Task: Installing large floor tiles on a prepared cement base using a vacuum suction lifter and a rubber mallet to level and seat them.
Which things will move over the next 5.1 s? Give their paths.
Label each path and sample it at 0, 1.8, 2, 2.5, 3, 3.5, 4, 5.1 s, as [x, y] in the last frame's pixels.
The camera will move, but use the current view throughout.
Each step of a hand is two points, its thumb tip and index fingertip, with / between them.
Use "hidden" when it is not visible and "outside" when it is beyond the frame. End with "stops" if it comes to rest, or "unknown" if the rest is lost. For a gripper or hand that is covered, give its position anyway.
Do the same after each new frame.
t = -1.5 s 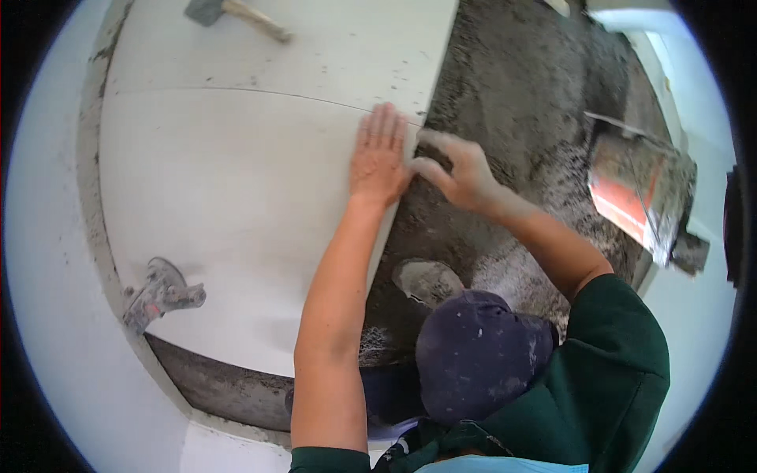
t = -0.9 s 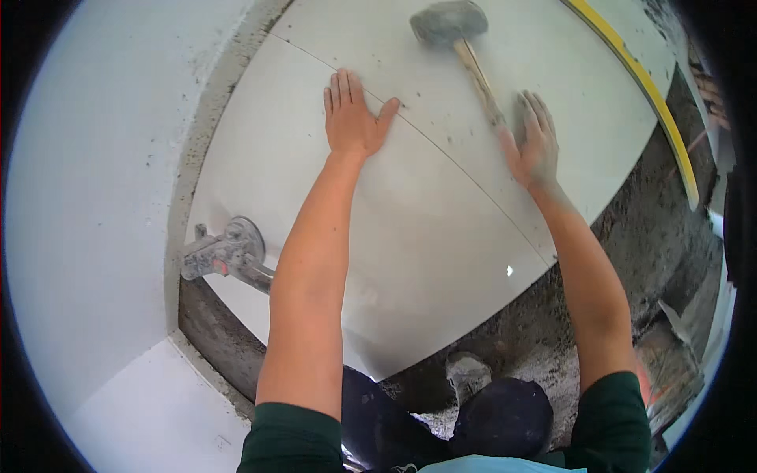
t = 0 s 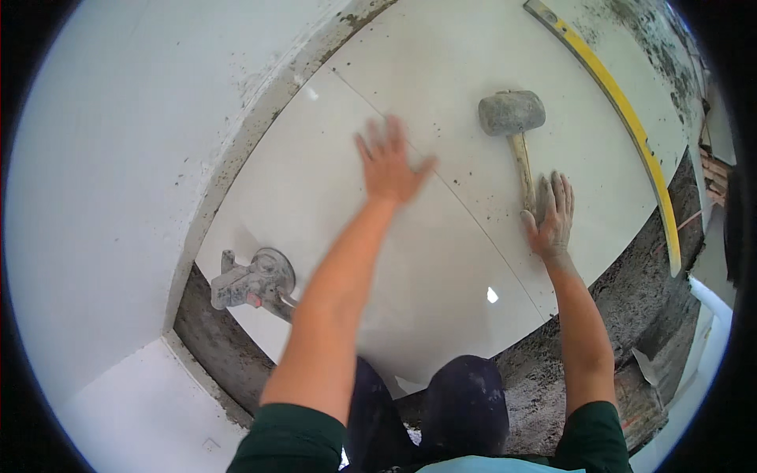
rubber mallet with wooden handle: [515, 130] [319, 143] [305, 158] [288, 157] [280, 149] [292, 134] [275, 172] [412, 194]
right hand: [523, 207]/[545, 175] [354, 171]/[352, 150] [345, 179]/[351, 164] [335, 175]/[336, 161] [326, 167]/[337, 172] [338, 159]/[340, 150] [327, 179]/[339, 181] [445, 249]/[444, 231]

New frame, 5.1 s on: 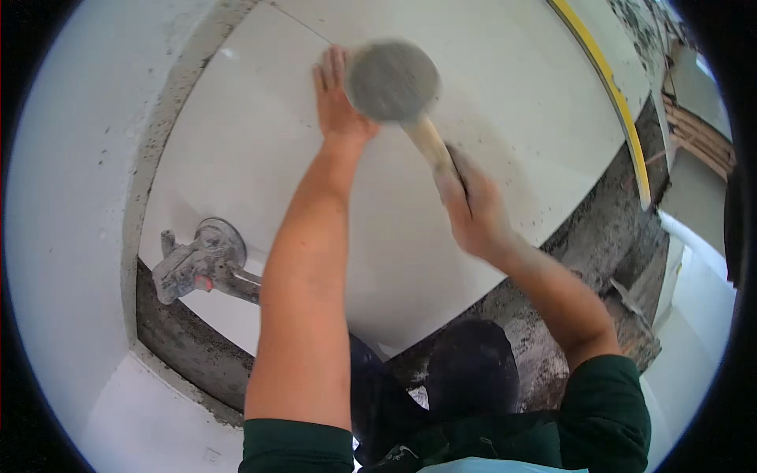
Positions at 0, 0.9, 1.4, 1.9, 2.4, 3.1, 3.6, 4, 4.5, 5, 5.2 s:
rubber mallet with wooden handle: [403, 101] [449, 188] [418, 183] [415, 168] [411, 160] [408, 158] [556, 172] [585, 196] [571, 205] [569, 202] [543, 163]
left hand: [389, 87]/[355, 51] [353, 51]/[318, 8] [320, 33]/[288, 4] [404, 238]/[399, 207] [482, 264]/[494, 234] [511, 268]/[520, 231] [514, 219]/[507, 178] [521, 226]/[510, 175] [523, 229]/[513, 178] [469, 224]/[454, 182] [371, 235]/[331, 204]
right hand: [437, 173]/[431, 155] [456, 226]/[453, 209] [441, 222]/[437, 207] [440, 213]/[433, 202] [431, 203]/[422, 197] [431, 198]/[429, 201] [554, 216]/[542, 209] [577, 229]/[566, 225] [567, 237]/[556, 241] [564, 233]/[549, 236] [537, 210]/[510, 198]

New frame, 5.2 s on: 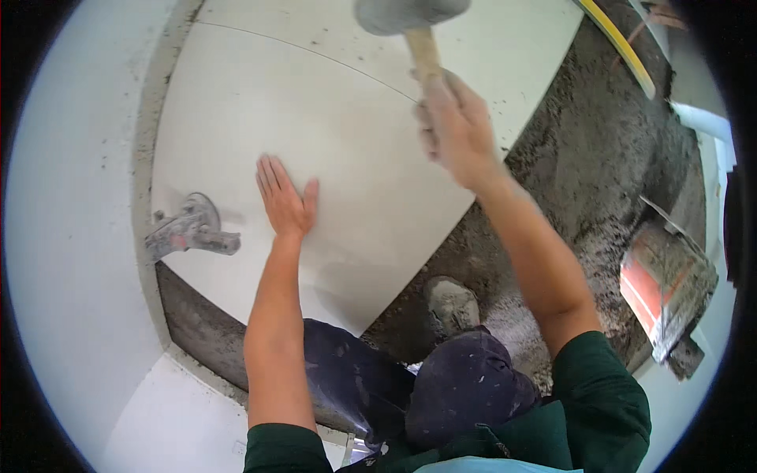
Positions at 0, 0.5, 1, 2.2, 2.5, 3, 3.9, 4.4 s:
rubber mallet with wooden handle: [416, 26] [251, 68] [266, 145] [319, 246] [438, 196] [557, 104] [459, 20] [432, 8]
right hand: [433, 74]/[411, 82] [253, 97]/[261, 109] [290, 185]/[303, 198] [353, 280]/[357, 275] [444, 242]/[444, 243] [546, 113]/[539, 121] [485, 57]/[479, 55] [454, 36]/[454, 39]

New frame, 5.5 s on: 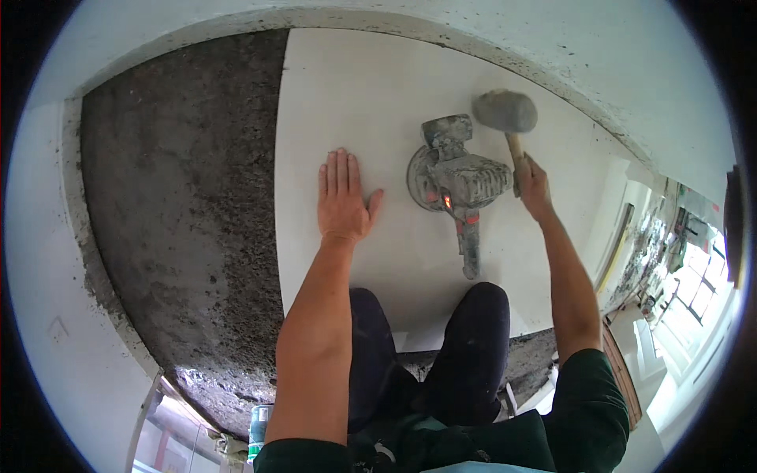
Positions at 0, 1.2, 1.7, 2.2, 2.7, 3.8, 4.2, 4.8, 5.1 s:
rubber mallet with wooden handle: [509, 124] [481, 138] stops
grey suction-cup tile vibrator: [455, 180] [419, 107] [419, 102] stops
left hand: [377, 192]/[349, 156] [423, 62]/[385, 72] [362, 162]/[339, 132] [365, 171]/[340, 140] stops
right hand: [519, 162]/[516, 154] [442, 184]/[447, 179] [427, 159]/[442, 144] [448, 123]/[441, 148] [447, 122]/[442, 152] [450, 122]/[444, 149] stops

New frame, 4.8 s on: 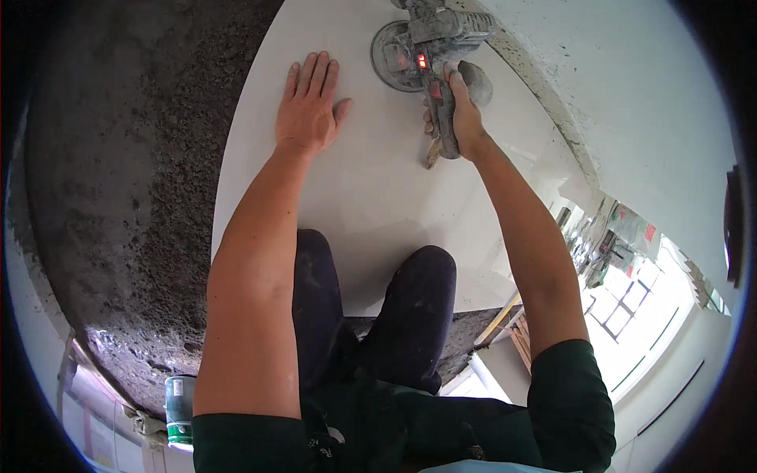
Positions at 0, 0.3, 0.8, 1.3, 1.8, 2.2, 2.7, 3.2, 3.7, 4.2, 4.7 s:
grey suction-cup tile vibrator: [428, 43] [428, 44] [429, 44] [428, 43] [429, 42] [427, 40] [433, 41] [440, 54] [490, 100] stops
right hand: [456, 72]/[428, 95] [452, 75]/[431, 98] [451, 74]/[431, 98] [449, 76]/[428, 102] [449, 76]/[429, 111] [447, 76]/[428, 109] [420, 78]/[415, 116] [399, 100]/[409, 103] [452, 221]/[473, 219] [453, 224]/[474, 215] [481, 208]/[495, 216]

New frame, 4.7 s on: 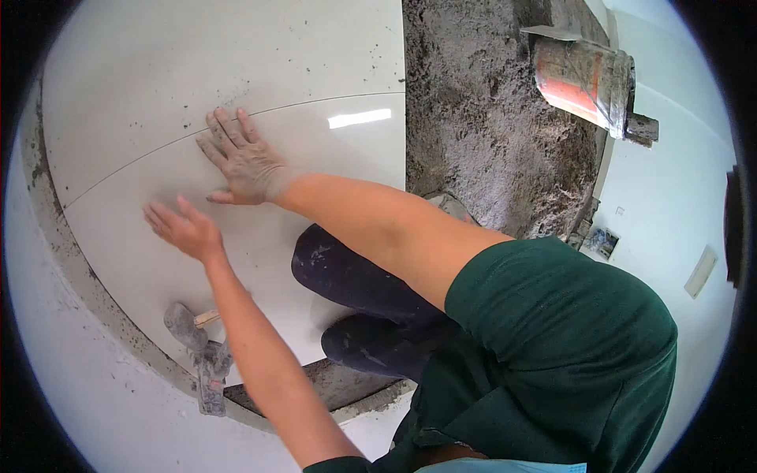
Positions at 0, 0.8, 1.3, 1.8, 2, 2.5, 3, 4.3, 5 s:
rubber mallet with wooden handle: [190, 324] [190, 324] [190, 324] [190, 324] [190, 324] [190, 324] [190, 324] [204, 319] [215, 242]
left hand: [182, 197]/[155, 198] [167, 147]/[118, 173] [129, 150]/[96, 181] [132, 147]/[96, 176] [214, 121]/[162, 141] [264, 117]/[214, 116] [244, 108]/[183, 130] [343, 102]/[288, 94] [398, 102]/[354, 86]
right hand: [212, 197]/[202, 137] [343, 141]/[373, 91] [358, 128]/[392, 85] [332, 145]/[346, 92] [300, 159]/[297, 103] [301, 159]/[292, 107] [289, 167]/[276, 116] [241, 307]/[249, 295] [261, 232]/[276, 227]

